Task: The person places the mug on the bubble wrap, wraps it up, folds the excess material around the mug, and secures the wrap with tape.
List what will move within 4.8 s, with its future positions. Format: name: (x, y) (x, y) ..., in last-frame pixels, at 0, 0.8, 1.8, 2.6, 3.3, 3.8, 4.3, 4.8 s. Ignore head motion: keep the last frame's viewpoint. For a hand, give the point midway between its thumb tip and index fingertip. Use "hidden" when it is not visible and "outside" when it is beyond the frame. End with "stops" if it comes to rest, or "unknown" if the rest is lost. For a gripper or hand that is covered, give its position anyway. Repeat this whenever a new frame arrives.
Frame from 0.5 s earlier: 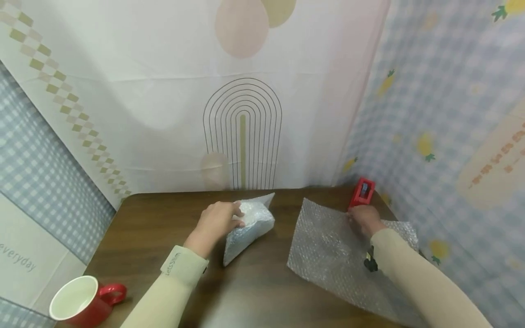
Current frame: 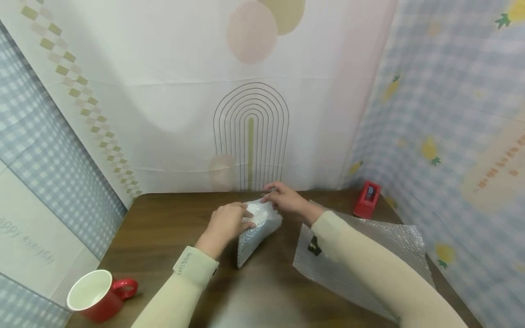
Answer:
right hand: (270, 194) (256, 202) (260, 200) (261, 222) (264, 221) (284, 211) (381, 191) (375, 200)

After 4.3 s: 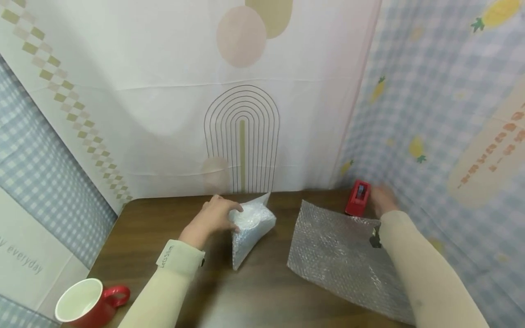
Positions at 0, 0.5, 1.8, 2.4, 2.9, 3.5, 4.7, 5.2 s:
clear bubble wrap sheet: (351, 258) (351, 258) (351, 258) (351, 258) (351, 258) (351, 258) hidden (334, 241)
left hand: (242, 220) (245, 223) (251, 223) stops
right hand: (371, 190) (365, 198) (361, 203) (358, 204) (358, 205) (353, 213) unknown

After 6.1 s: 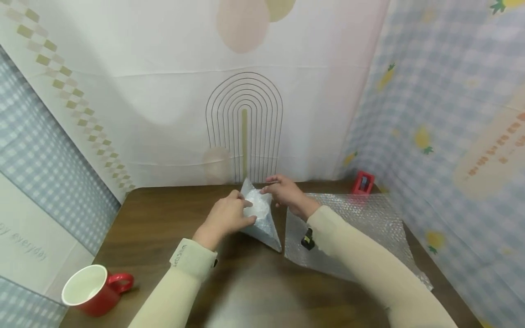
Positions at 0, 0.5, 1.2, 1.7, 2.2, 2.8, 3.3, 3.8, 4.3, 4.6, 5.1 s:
left hand: (256, 213) (250, 211) (245, 201) (243, 203) (245, 206) (246, 199) (245, 200) (247, 200) (247, 197) (244, 195) (242, 194)
right hand: (268, 185) (253, 189) (253, 189) (259, 175) (260, 176) (259, 186) (263, 186) (262, 192) (261, 195) (262, 195) (258, 192)

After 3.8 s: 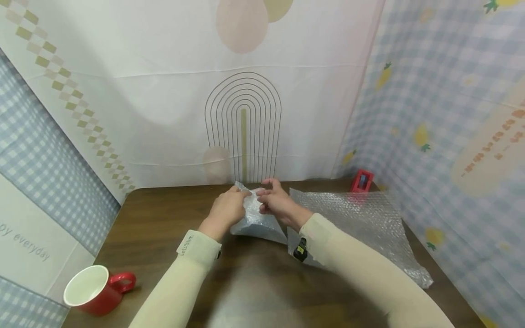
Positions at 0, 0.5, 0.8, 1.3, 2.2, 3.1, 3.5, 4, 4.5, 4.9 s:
right hand: (262, 191) (262, 194) (263, 194) (259, 191) (261, 193) (260, 193) (259, 200) (258, 200) (265, 209) (265, 217)

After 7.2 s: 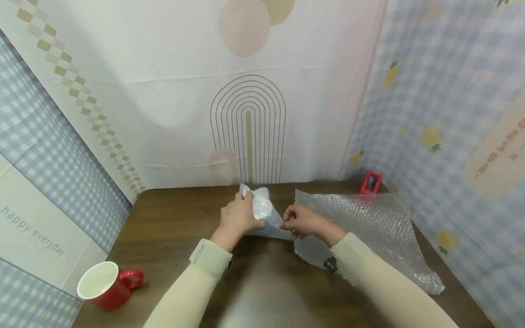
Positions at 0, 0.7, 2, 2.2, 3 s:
bubble-wrapped light blue mug: (262, 215) (227, 207) (163, 201) stops
left hand: (259, 209) (222, 200) (153, 196) (152, 196) (156, 189)
right hand: (284, 226) (285, 233) (324, 227) (358, 225) (376, 242)

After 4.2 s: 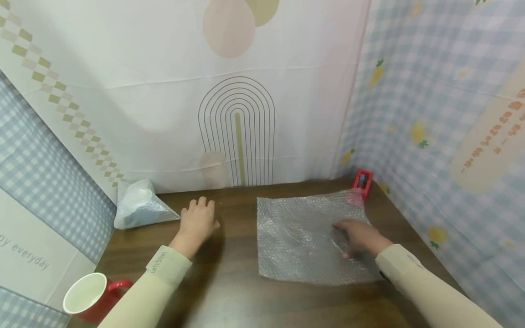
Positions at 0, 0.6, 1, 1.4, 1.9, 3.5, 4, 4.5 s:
clear bubble wrap sheet: hidden (284, 240) (268, 243) (259, 245) stops

